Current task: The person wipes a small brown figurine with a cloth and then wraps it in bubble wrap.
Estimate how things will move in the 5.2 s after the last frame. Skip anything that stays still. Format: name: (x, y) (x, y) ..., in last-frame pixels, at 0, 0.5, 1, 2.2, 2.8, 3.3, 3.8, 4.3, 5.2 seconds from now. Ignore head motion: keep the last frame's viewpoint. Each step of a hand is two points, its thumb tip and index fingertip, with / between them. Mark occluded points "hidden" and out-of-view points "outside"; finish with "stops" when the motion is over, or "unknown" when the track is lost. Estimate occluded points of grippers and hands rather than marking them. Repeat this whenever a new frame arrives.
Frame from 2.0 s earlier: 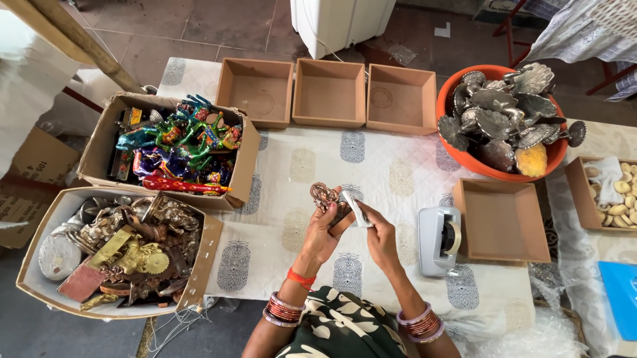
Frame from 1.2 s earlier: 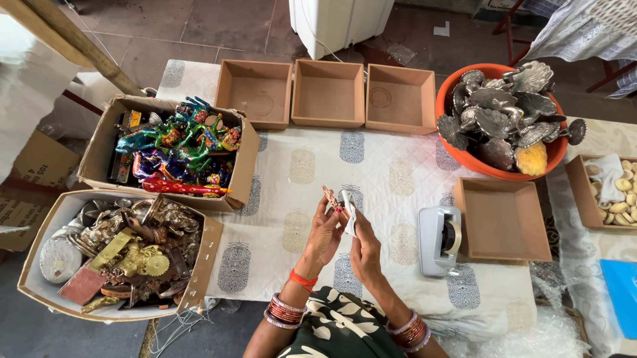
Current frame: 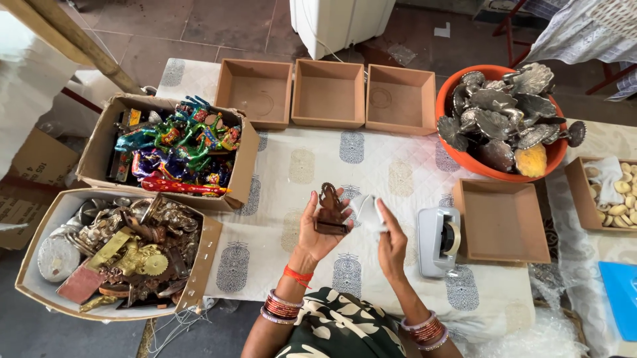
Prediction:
small copper-brown figurine: (329, 211) (334, 220) (345, 222) (333, 222) (338, 201) (340, 206) (342, 219) (343, 213) (342, 223)
small white cloth: (367, 213) (335, 196) (351, 183) (337, 195) (323, 218) (329, 227) (379, 216) (346, 218) (346, 205)
left hand: (312, 192)/(341, 191) (331, 206)/(349, 202) (338, 206)/(353, 196) (326, 204)/(343, 194) (323, 206)/(336, 200) (323, 202)/(340, 191) (340, 212)/(344, 207) (323, 203)/(352, 205) (321, 202)/(351, 200)
right hand: (382, 232)/(382, 203) (345, 221)/(341, 197) (360, 207)/(360, 183) (350, 214)/(340, 199) (336, 240)/(328, 225) (341, 249)/(333, 235) (397, 218)/(393, 212) (362, 233)/(347, 220) (363, 226)/(349, 205)

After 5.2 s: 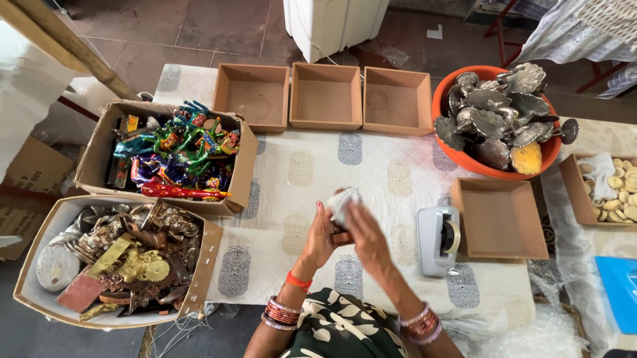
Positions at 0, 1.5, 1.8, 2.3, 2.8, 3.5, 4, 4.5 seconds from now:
small copper-brown figurine: (339, 225) (340, 210) (348, 230) (336, 215) (339, 213) (342, 209) stops
small white cloth: (342, 206) (333, 225) (347, 197) (345, 212) (346, 220) (334, 229) (335, 224) (332, 222)
right hand: (360, 227)/(346, 206) (351, 249)/(332, 229) (365, 224)/(350, 195) (368, 233)/(350, 213) (367, 232)/(352, 221) (339, 235)/(334, 234) (349, 246)/(335, 232) (347, 241)/(333, 230)

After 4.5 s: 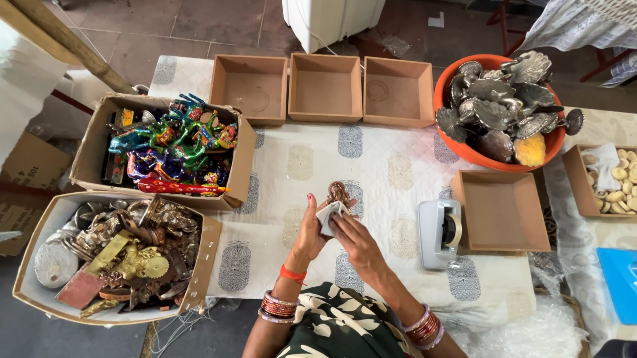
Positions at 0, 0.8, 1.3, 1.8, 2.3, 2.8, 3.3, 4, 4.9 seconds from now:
small copper-brown figurine: (337, 201) (344, 221) (341, 215) (335, 209) (337, 203) (340, 204) (341, 207) (341, 206) (347, 226)
small white cloth: (330, 217) (342, 199) (338, 208) (336, 213) (328, 216) (329, 221) (345, 217) (329, 226) (342, 199)
left hand: (309, 196)/(346, 198) (318, 198)/(353, 206) (319, 199)/(349, 209) (312, 198)/(344, 202) (308, 195)/(344, 203) (310, 195)/(345, 211) (317, 197)/(350, 199) (314, 200)/(350, 203) (322, 203)/(351, 208)
right hand: (346, 235)/(332, 225) (351, 219)/(340, 200) (353, 224)/(339, 215) (355, 231)/(339, 220) (342, 238)/(329, 225) (346, 241)/(329, 228) (362, 225)/(348, 221) (342, 234)/(331, 234) (349, 216)/(340, 201)

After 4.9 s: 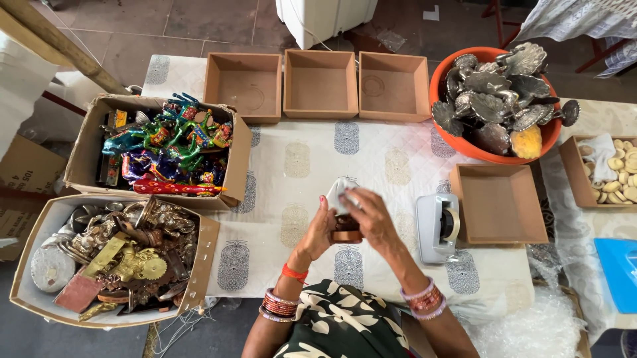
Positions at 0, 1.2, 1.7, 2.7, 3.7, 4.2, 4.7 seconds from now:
small copper-brown figurine: (345, 222) (330, 211) (320, 203) (329, 204) stops
small white cloth: (340, 195) (361, 236) (383, 232) stops
clear bubble wrap sheet: hidden (524, 328) (524, 328) (534, 329) (489, 291) (455, 230) (369, 186)
left hand: (321, 199)/(350, 205) (329, 210)/(334, 206) (318, 205)/(318, 198) (474, 277)/(486, 278) (516, 266)/(513, 273) (462, 246)/(460, 216) (328, 190)/(328, 193)
right hand: (348, 212)/(339, 197) (370, 243)/(364, 231) (417, 272)/(419, 265) (518, 332)/(524, 331) (509, 323)/(530, 314) (503, 233)/(504, 230) (422, 185)/(427, 180)

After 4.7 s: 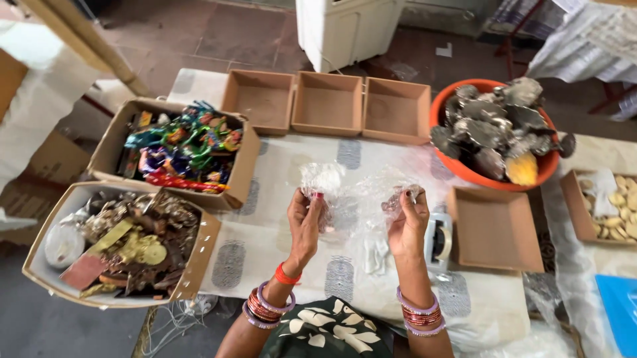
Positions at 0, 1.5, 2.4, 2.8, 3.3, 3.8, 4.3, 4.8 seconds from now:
clear bubble wrap sheet: (358, 197) (326, 183) (327, 165) (335, 167) (334, 165) (343, 170) (342, 190) (343, 208)
left hand: (320, 197)/(320, 199) (316, 164)/(316, 156) (321, 153)/(327, 139) (321, 159)/(320, 162) (300, 138)/(293, 136) (294, 138)/(288, 114) (347, 157)/(344, 155) (350, 185)/(353, 181)
right hand: (404, 194)/(409, 191) (335, 168)/(345, 149) (342, 151)/(350, 141) (356, 152)/(357, 148) (373, 146)/(375, 142) (386, 142)/(386, 143) (382, 155)/(378, 149) (383, 173)/(382, 172)

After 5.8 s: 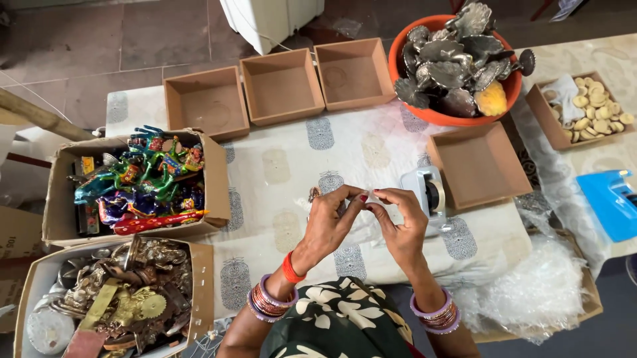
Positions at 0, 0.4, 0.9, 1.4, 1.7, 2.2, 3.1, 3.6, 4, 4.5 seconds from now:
clear bubble wrap sheet: (363, 221) (352, 218) (346, 230) (345, 232) (345, 218) (320, 185) (336, 197) (337, 207) (337, 232) (313, 212)
left hand: (361, 198)/(363, 192) (343, 198)/(345, 194) (348, 202)/(340, 199) (349, 201)/(346, 192) (358, 213)/(348, 196) (372, 232)/(335, 191) (326, 188)/(327, 190) (338, 209)/(332, 202) (344, 218)/(345, 197) (338, 207)/(340, 200)
right hand: (369, 205)/(380, 191) (377, 192)/(376, 185) (370, 190)/(371, 183) (387, 186)/(373, 163) (356, 188)/(353, 187) (361, 172)/(355, 173) (360, 171)/(359, 177) (361, 175)/(359, 173) (358, 191)/(357, 186) (369, 180)/(367, 180)

